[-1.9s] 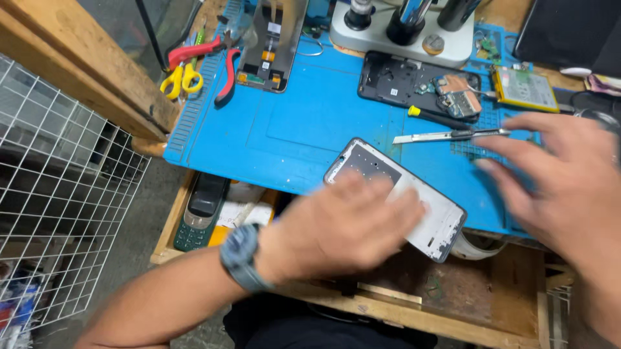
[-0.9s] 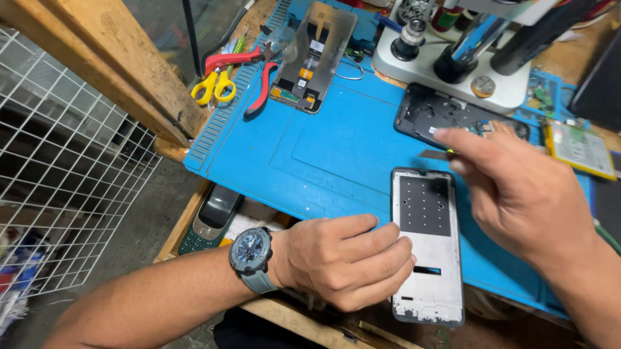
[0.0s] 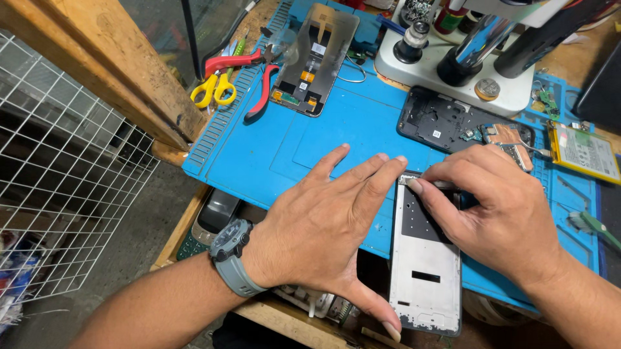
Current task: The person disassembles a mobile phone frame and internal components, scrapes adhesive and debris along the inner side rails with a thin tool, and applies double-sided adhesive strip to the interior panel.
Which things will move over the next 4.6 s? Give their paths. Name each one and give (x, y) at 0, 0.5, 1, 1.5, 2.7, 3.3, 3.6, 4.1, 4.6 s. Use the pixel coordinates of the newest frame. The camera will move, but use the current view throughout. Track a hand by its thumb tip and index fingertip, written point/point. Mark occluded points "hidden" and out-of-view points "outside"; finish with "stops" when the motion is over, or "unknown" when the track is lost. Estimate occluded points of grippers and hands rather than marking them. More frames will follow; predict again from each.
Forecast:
slim metal utility knife: (444, 185) (444, 187) (442, 189) (440, 195) (437, 201) (436, 207) (434, 200) (436, 202) (434, 221)
right hand: (421, 187)/(433, 179) (420, 189)/(430, 180) (418, 190)/(430, 182) (415, 199)/(425, 184) (416, 205)/(425, 193) (410, 215)/(423, 205) (416, 201)/(431, 189) (421, 207)/(432, 193) (417, 229)/(428, 209)

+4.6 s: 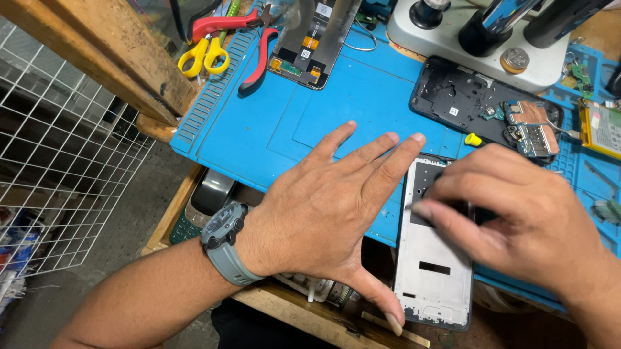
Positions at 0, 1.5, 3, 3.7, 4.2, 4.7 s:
slim metal utility knife: (446, 207) (451, 245) (450, 251) (451, 244) (443, 269) (465, 287)
left hand: (397, 329)/(410, 133) (383, 339)/(415, 182) (384, 339)/(419, 182) (384, 339)/(418, 183) (378, 338)/(419, 181) (382, 341)/(418, 182)
right hand: (426, 216)/(441, 195) (423, 246)/(436, 233) (418, 252)/(429, 237) (429, 244)/(443, 234) (413, 269)/(425, 258) (415, 304)/(422, 289)

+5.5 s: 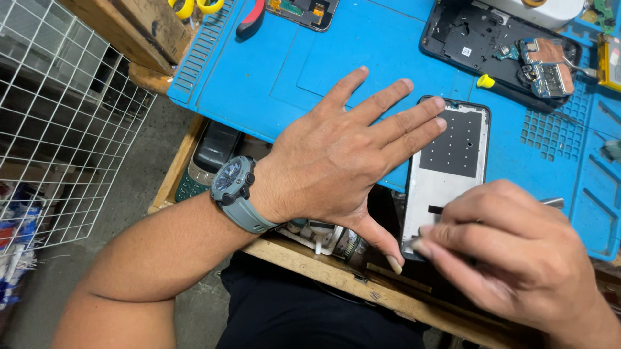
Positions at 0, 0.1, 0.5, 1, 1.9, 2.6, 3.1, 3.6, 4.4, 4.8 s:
phone mid-frame with silver and black panel: (445, 181) (445, 181) (446, 184) (448, 199) (414, 155) (404, 171) (397, 169) (393, 165) (390, 163) (411, 177)
slim metal utility knife: (475, 228) (476, 223) (554, 181) (586, 193) stops
green toothbrush: (613, 150) (613, 150) (613, 150) (613, 150) hidden (570, 213) (498, 198) (559, 131) (384, 84) outside
right hand: (428, 249)/(433, 235) (429, 240)/(436, 227) (514, 185)/(524, 173) (496, 288)/(507, 277) outside (582, 268)/(579, 234) (540, 217)/(521, 197) (536, 173)/(518, 159) (441, 127)/(427, 116) (604, 159)/(616, 136)

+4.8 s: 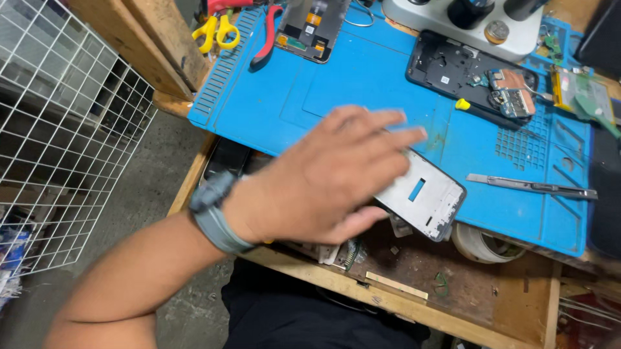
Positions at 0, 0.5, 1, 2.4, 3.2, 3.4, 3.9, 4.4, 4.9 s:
phone mid-frame with silver and black panel: (408, 186) (420, 183) (453, 211) (450, 210) stops
slim metal utility knife: (533, 187) (582, 202) outside (506, 174) (501, 171) (500, 170) (496, 170) (492, 167) (488, 174)
green toothbrush: (604, 120) (591, 158) stops
left hand: (378, 209)/(397, 167) (406, 229)/(383, 169) (409, 265)/(428, 221) (416, 268)/(434, 126) stops
right hand: (568, 170)/(575, 150) (515, 189)/(526, 182) (550, 184)/(538, 154) (436, 180)/(450, 171) (436, 179)/(448, 171) (437, 180)/(449, 171) (437, 176)/(449, 167) stops

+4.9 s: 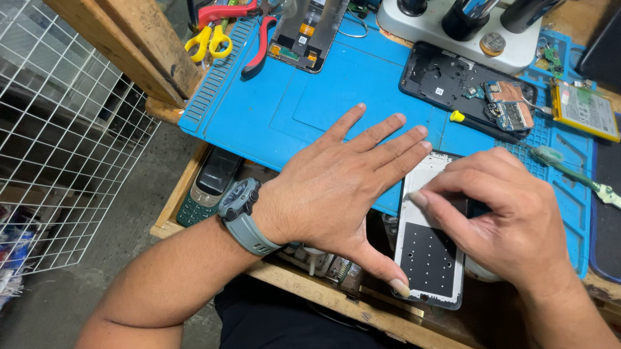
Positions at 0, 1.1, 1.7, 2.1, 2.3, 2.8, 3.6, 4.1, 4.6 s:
slim metal utility knife: (446, 198) (450, 193) (449, 198) (449, 201) (448, 202) (447, 212) (449, 211) (450, 208) (447, 200)
right hand: (423, 191)/(436, 182) (423, 196)/(438, 187) (425, 204)/(441, 192) (425, 204)/(440, 193) (425, 204)/(440, 193) (423, 208)/(437, 195) (418, 212)/(432, 199) (423, 202)/(439, 193) (421, 203)/(435, 194)

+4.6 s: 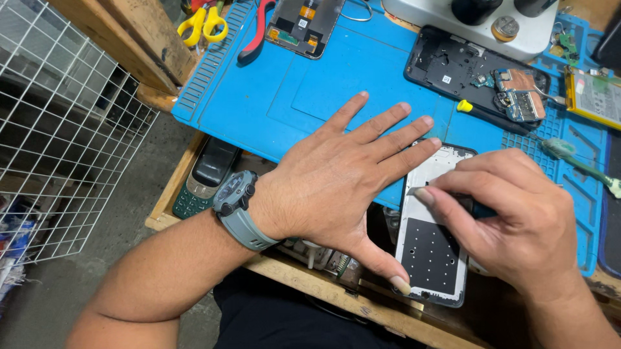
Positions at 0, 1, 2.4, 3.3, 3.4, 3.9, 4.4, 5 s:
phone mid-frame with silver and black panel: (435, 224) (435, 223) (435, 224) (436, 224) (438, 226) (541, 211) (461, 172) (465, 174)
slim metal utility knife: (452, 194) (452, 198) (451, 196) outside outside outside outside hidden
left hand: (400, 291)/(430, 138) (397, 290)/(429, 138) (397, 290)/(430, 138) (395, 291)/(428, 138) (394, 296)/(431, 137) (431, 209)/(450, 142) (395, 157)/(404, 133) (391, 164)/(399, 142)
right hand: (425, 197)/(439, 187) (424, 198)/(440, 186) (427, 191)/(442, 179) outside/(434, 256) outside/(457, 226) outside/(602, 200) (491, 194)/(510, 167) (532, 219)/(551, 199)

